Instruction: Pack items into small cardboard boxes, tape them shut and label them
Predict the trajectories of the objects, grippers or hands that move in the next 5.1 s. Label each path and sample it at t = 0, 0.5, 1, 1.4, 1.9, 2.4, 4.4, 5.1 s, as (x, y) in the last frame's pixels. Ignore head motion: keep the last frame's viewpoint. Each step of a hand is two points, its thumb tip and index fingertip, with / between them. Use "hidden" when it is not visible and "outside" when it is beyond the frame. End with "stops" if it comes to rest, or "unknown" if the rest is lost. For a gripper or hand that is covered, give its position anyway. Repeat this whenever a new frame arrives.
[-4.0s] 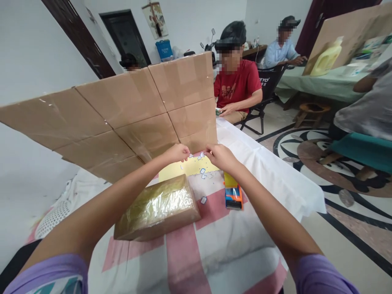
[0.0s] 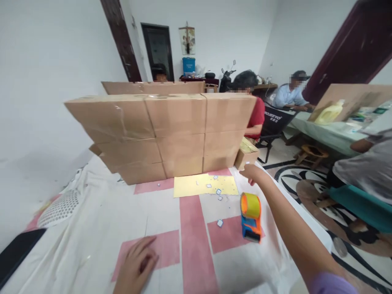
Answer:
small cardboard box with flaps: (96, 150) (96, 150) (70, 143) (57, 231) (151, 239) (154, 236) (162, 212) (159, 225)
purple tissue pack: hidden hidden hidden (100, 154) (100, 154) (100, 154) (47, 163) (147, 200)
left hand: (156, 256)/(154, 258) (99, 173)/(98, 163) (70, 152)/(72, 156) outside/(5, 281) (88, 259)/(110, 249) (101, 271)/(103, 260) (30, 170)/(42, 166) (142, 190)/(136, 187)
right hand: (229, 175)/(234, 175) (144, 227)/(140, 211) (148, 222)/(142, 211) (145, 218)/(148, 185) (172, 221)/(184, 193) (196, 213)/(193, 199) (191, 198)/(191, 201) (197, 213)/(197, 221)

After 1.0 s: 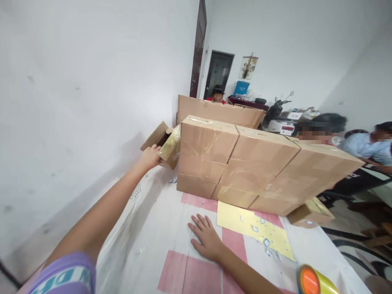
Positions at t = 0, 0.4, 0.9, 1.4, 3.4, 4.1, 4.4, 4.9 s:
small cardboard box with flaps: (164, 147) (147, 223) (216, 279) (219, 276) (213, 242) (210, 256) (216, 260) (222, 268)
purple tissue pack: hidden (170, 157) (170, 157) (170, 157) (163, 165) (242, 246) (245, 245) (242, 249)
left hand: (163, 154)/(159, 156) (101, 253)/(115, 252) (168, 268)/(181, 266) (168, 284)/(172, 274) (146, 166)/(146, 161) (217, 219)/(204, 208) (214, 217)/(200, 205) (209, 213)/(198, 205)
right hand: (192, 241)/(188, 225) (208, 247)/(213, 210) (238, 268)/(242, 234) (269, 277)/(256, 250) (247, 244)/(243, 244) (250, 265)/(246, 273) (268, 268)/(261, 271) (237, 292)/(232, 273)

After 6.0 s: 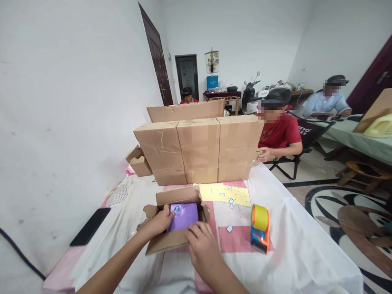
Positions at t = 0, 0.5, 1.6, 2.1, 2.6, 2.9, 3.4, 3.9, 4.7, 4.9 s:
small cardboard box with flaps: (175, 220) (177, 222) (180, 220) (181, 218) (182, 218) (184, 217) (183, 215) (183, 214) (179, 218) (179, 218)
orange and blue tape dispenser with yellow roll: (260, 227) (260, 227) (260, 227) (260, 227) (260, 227) (260, 227) (260, 227) (259, 225) (236, 237) (235, 234)
left hand: (175, 212)/(174, 212) (168, 211)/(166, 209) (145, 228)/(157, 221) (156, 223)/(154, 209) (167, 221)/(173, 209) (178, 224)/(183, 212) (185, 223)/(184, 208) (190, 225)/(188, 210) (232, 261)/(231, 253) (232, 259)/(235, 273)
right hand: (191, 243)/(183, 238) (195, 241)/(186, 233) (193, 234)/(195, 211) (199, 208)/(204, 189) (199, 206)/(196, 206) (203, 210)/(199, 196) (265, 211)/(276, 207) (257, 221)/(257, 218) unknown

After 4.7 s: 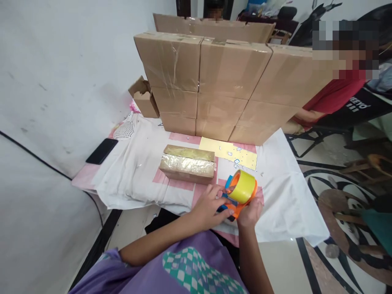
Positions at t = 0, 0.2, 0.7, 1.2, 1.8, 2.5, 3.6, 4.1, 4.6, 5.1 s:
orange and blue tape dispenser with yellow roll: (239, 193) (239, 190) hidden hidden (256, 186) (246, 192) (263, 169) (259, 177) stops
strip of clear tape: hidden hidden (231, 206) (223, 224) hidden hidden (241, 188) (235, 192) (214, 194) (218, 175)
left hand: (232, 210)/(232, 203) (234, 208)/(232, 217) (232, 213)/(231, 222) (231, 216)/(230, 224) (223, 210)/(216, 213) (248, 192)/(251, 160) (239, 193)/(232, 193) (230, 195)/(226, 200) (219, 188)/(212, 193) (223, 161)/(218, 164)

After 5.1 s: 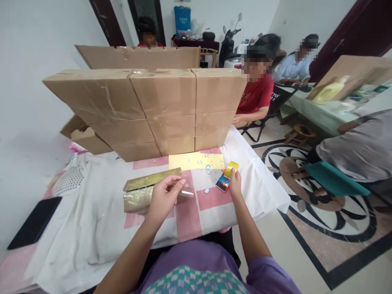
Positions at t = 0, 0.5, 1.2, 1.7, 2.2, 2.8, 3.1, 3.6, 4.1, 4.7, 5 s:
small cardboard box with flaps: (150, 191) (150, 191) (157, 189) (157, 188) (159, 187) (164, 189) (183, 183) (199, 184) (178, 187) stops
small blue-edged white label: hidden hidden hidden hidden hidden hidden hidden (214, 163) (211, 158) (201, 159) (211, 185)
strip of clear tape: (186, 194) (178, 183) (139, 187) (151, 184) (156, 183) hidden hidden hidden hidden hidden hidden
left hand: (185, 179)/(183, 182) (173, 187)/(173, 187) (140, 202)/(132, 187) (153, 203)/(152, 191) (147, 209)/(155, 197) (157, 204)/(161, 192) (175, 199)/(176, 191) (177, 194)/(175, 184) (169, 193)/(174, 183) stops
right hand: (233, 166)/(227, 168) (180, 182)/(179, 181) (139, 181)/(147, 185) (155, 177)/(157, 179) (164, 173)/(171, 167) (186, 211)/(188, 180) (206, 206)/(215, 179) (217, 205)/(224, 179) (208, 160)/(207, 153) (204, 161)/(200, 159) (213, 189)/(211, 183)

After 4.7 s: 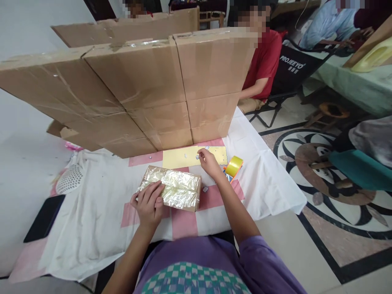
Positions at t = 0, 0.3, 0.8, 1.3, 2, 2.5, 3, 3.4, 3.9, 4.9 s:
small cardboard box with flaps: (170, 189) (173, 188) (176, 187) (177, 186) (176, 185) (180, 187) (187, 186) (296, 137) (244, 118) (232, 130)
small blue-edged white label: (198, 156) (207, 189) (205, 191) (203, 190) (201, 189) (202, 192) (209, 195) (229, 160) (245, 134) hidden
left hand: (159, 196)/(164, 185) (158, 197)/(164, 185) (159, 196)/(164, 185) (158, 197)/(163, 185) (156, 195)/(162, 185) (155, 194)/(160, 185) (153, 199)/(147, 186) (193, 211)/(192, 198) (192, 210)/(193, 198) (187, 211)/(189, 210)
right hand: (202, 157)/(198, 154) (210, 191)/(208, 185) (203, 192)/(203, 187) (204, 198)/(200, 189) (199, 208)/(196, 190) (195, 209)/(205, 185) (195, 213)/(206, 178) (262, 169)/(294, 160) (232, 141)/(253, 130) (207, 158)/(206, 152)

